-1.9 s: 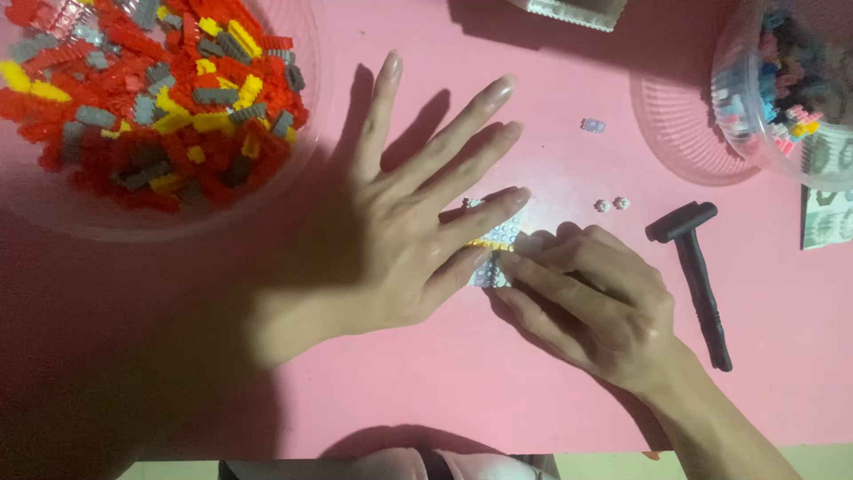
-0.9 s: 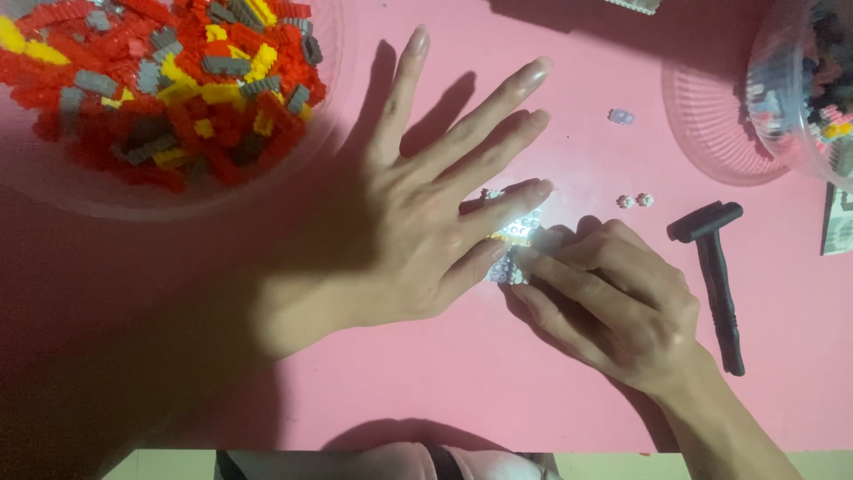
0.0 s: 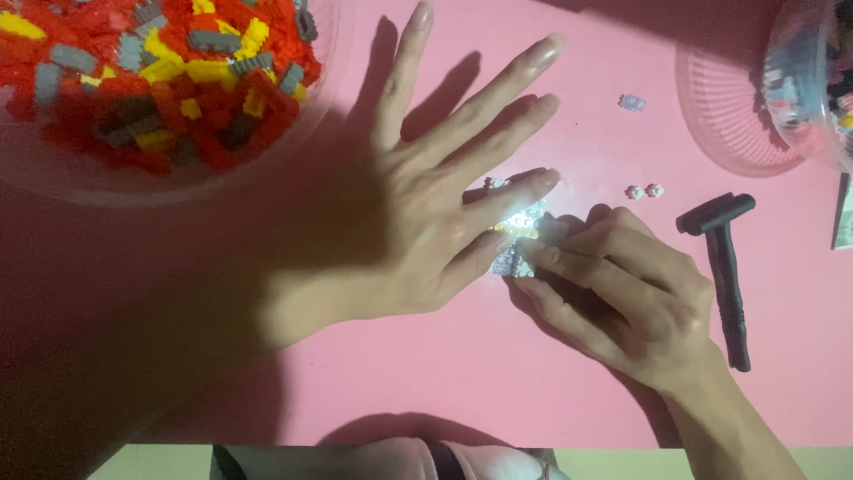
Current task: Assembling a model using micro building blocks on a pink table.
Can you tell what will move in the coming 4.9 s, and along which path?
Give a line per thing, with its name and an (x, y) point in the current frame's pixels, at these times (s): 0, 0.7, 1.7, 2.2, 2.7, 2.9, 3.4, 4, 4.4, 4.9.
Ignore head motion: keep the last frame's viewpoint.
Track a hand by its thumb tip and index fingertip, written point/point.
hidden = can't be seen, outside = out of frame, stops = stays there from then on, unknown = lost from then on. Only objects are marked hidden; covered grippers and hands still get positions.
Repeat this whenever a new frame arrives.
small white block: (524, 265) (524, 264) (522, 265) (519, 265) (515, 262) hidden hidden hidden (525, 271) (553, 299)
left hand: (512, 224)/(555, 182) (509, 222)/(545, 189) (518, 235)/(558, 181) (520, 228)/(553, 186) (521, 244)/(552, 181) (517, 248)/(554, 178) (512, 247)/(561, 174) (516, 238)/(555, 176) (525, 242)/(562, 172) (492, 291)/(557, 148)
right hand: (518, 276)/(535, 249) (516, 266)/(527, 263) (519, 278)/(531, 246) (519, 273)/(522, 239) (523, 273)/(537, 260) (531, 275)/(534, 264) (493, 288)/(531, 278) (518, 272)/(543, 302) (514, 295)/(534, 247) (564, 332)/(594, 284)

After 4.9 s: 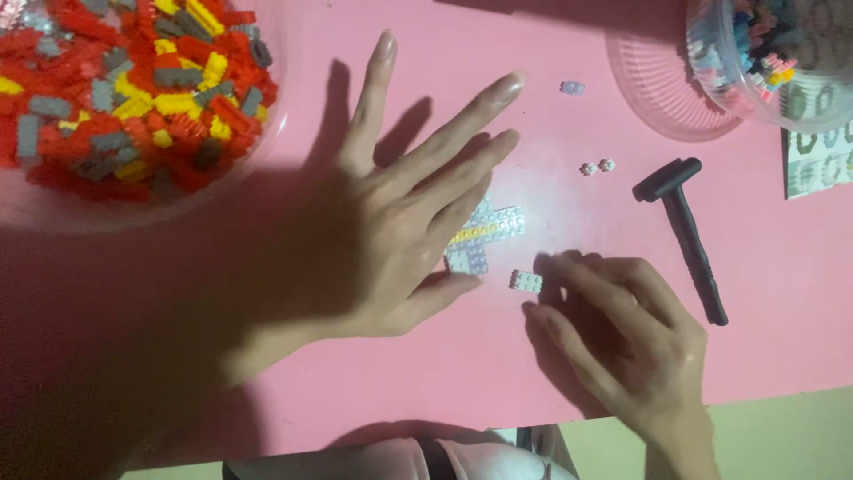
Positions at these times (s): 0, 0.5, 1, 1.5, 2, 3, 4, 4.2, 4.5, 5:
white, lavender and yellow block model: (476, 235) (478, 254) (485, 265) (477, 261) (473, 253) (468, 257) (461, 230) (462, 235) (495, 215) (481, 162)
small white block: (526, 281) (523, 276) (527, 263) (515, 256) (506, 250) (497, 255) (557, 258) (572, 258) (599, 259) (583, 214)
left hand: (467, 280)/(502, 142) (493, 299)/(513, 201) (486, 281)/(542, 213) (492, 298)/(508, 228) (494, 298)/(502, 214) (486, 296)/(497, 218) (477, 300)/(437, 172) (461, 309)/(476, 172) (492, 248)/(567, 166) (518, 200)/(526, 176)
right hand: (541, 310)/(561, 262) (527, 288)/(538, 268) (525, 278)/(538, 249) (517, 262)/(521, 239) (502, 260)/(512, 238) (504, 268)/(508, 248) (561, 308)/(544, 272) (551, 307)/(562, 259) (591, 284)/(596, 248) (563, 235)/(582, 218)

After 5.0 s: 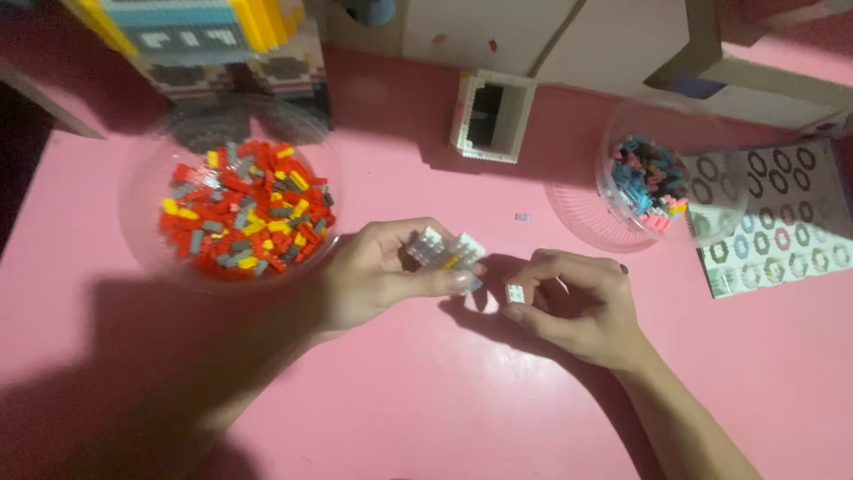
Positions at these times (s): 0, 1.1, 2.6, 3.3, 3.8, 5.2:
white, lavender and yellow block model: (448, 260) (448, 287) (455, 294) stops
small white block: (516, 293) hidden (472, 317) (465, 318) (464, 320) (471, 314)
left hand: (468, 281)/(475, 269) (454, 293)/(449, 288) (447, 279)/(449, 307) (446, 282)/(444, 309) (446, 284)/(455, 305) (470, 328)/(469, 297)
right hand: (504, 307)/(514, 296) (488, 296)/(487, 267) (470, 325)/(474, 302) (461, 322)/(465, 302) (461, 328)/(466, 305) (470, 353)/(474, 275)

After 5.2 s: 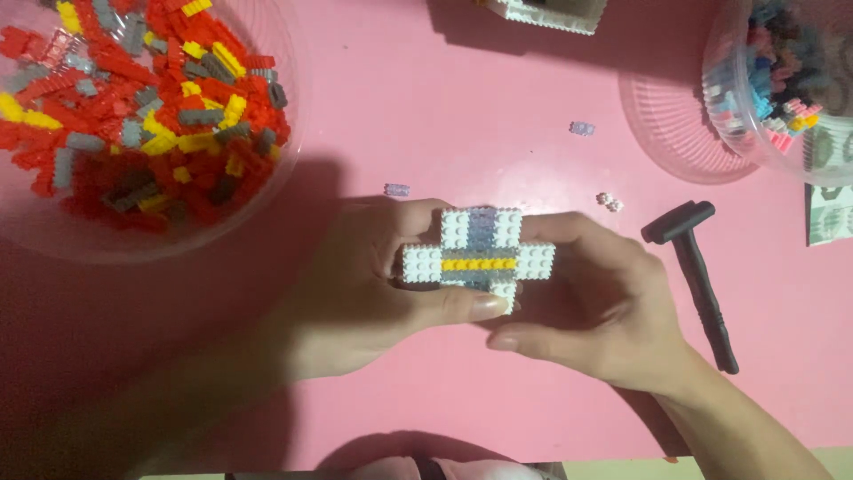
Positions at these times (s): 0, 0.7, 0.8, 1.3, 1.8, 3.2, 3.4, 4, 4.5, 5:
white, lavender and yellow block model: (478, 263) (487, 262) (489, 257) (492, 227) (448, 217) (472, 239) (473, 242) (470, 238) stops
small white block: (504, 293) (511, 269) (512, 266) (517, 250) (503, 276) (498, 263) (496, 263) (496, 258) stops
left hand: (501, 316)/(501, 265) (499, 306)/(495, 267) (494, 305)/(499, 256) (476, 248)/(505, 216) (461, 205)/(485, 227) (481, 228)/(490, 261) (482, 234)/(502, 257) (479, 232)/(492, 257) (474, 228)/(484, 259) (475, 224)/(474, 271)
right hand: (498, 347)/(513, 235) (510, 297)/(490, 269) (512, 294)/(496, 264) (522, 270)/(522, 260) (510, 288)/(504, 279) (503, 280)/(492, 280) (502, 278)/(491, 284) (497, 270)/(486, 292) (494, 266)/(482, 288) (496, 263)/(489, 290)

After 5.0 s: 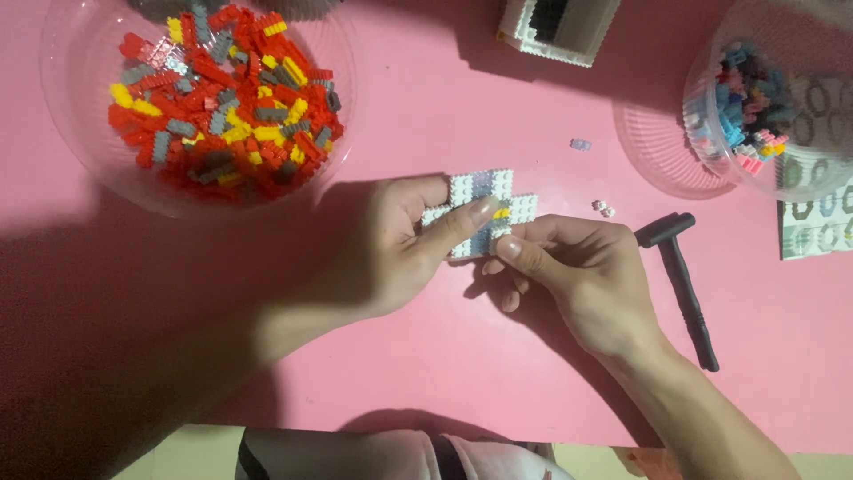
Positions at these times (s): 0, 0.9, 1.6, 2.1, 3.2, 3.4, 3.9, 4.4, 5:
left hand: (488, 203)/(485, 244) (485, 209)/(470, 246) (487, 212)/(461, 250) (485, 209)/(494, 232) (489, 211)/(473, 249) (485, 209)/(470, 250) (486, 207)/(480, 239) (487, 208)/(436, 252) (488, 210)/(488, 240)
right hand: (503, 241)/(496, 266) (502, 250)/(503, 255) (502, 249)/(500, 254) (501, 248)/(501, 256) (501, 248)/(498, 256) (500, 247)/(493, 256) (499, 243)/(496, 256) (501, 243)/(497, 248) (498, 241)/(502, 250)

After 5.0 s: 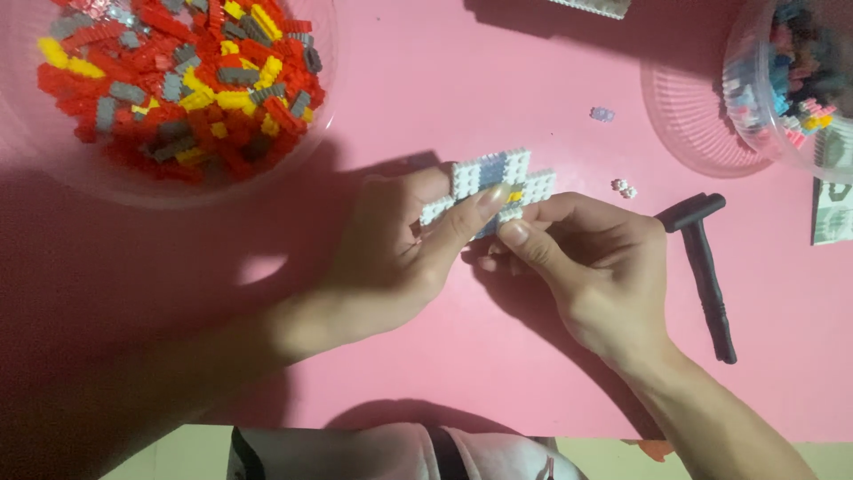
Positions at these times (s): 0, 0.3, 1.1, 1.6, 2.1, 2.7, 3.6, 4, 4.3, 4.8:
white, lavender and yellow block model: (489, 197) (484, 196) (483, 191) (482, 190) (482, 191) (480, 191) (486, 193) (486, 192) (492, 189) (508, 196)
small white block: (509, 216) (509, 214) (514, 217) (510, 215) (506, 215) (510, 214) (510, 215) (509, 214) (515, 213) (532, 216)
left hand: (498, 195)/(495, 228) (496, 191)/(495, 230) (490, 180)/(503, 212) (492, 179)/(494, 239) (490, 184)/(498, 230) (489, 178)/(498, 238) (492, 189)/(459, 244) (493, 192)/(451, 240) (502, 185)/(496, 222) (509, 237)/(531, 117)
right hand: (506, 228)/(511, 239) (508, 229)/(502, 228) (515, 229)/(511, 225) (514, 220)/(503, 240) (509, 220)/(500, 244) (510, 221)/(500, 247) (510, 222)/(508, 239) (511, 225)/(513, 227) (522, 223)/(511, 235) (544, 214)/(534, 244)

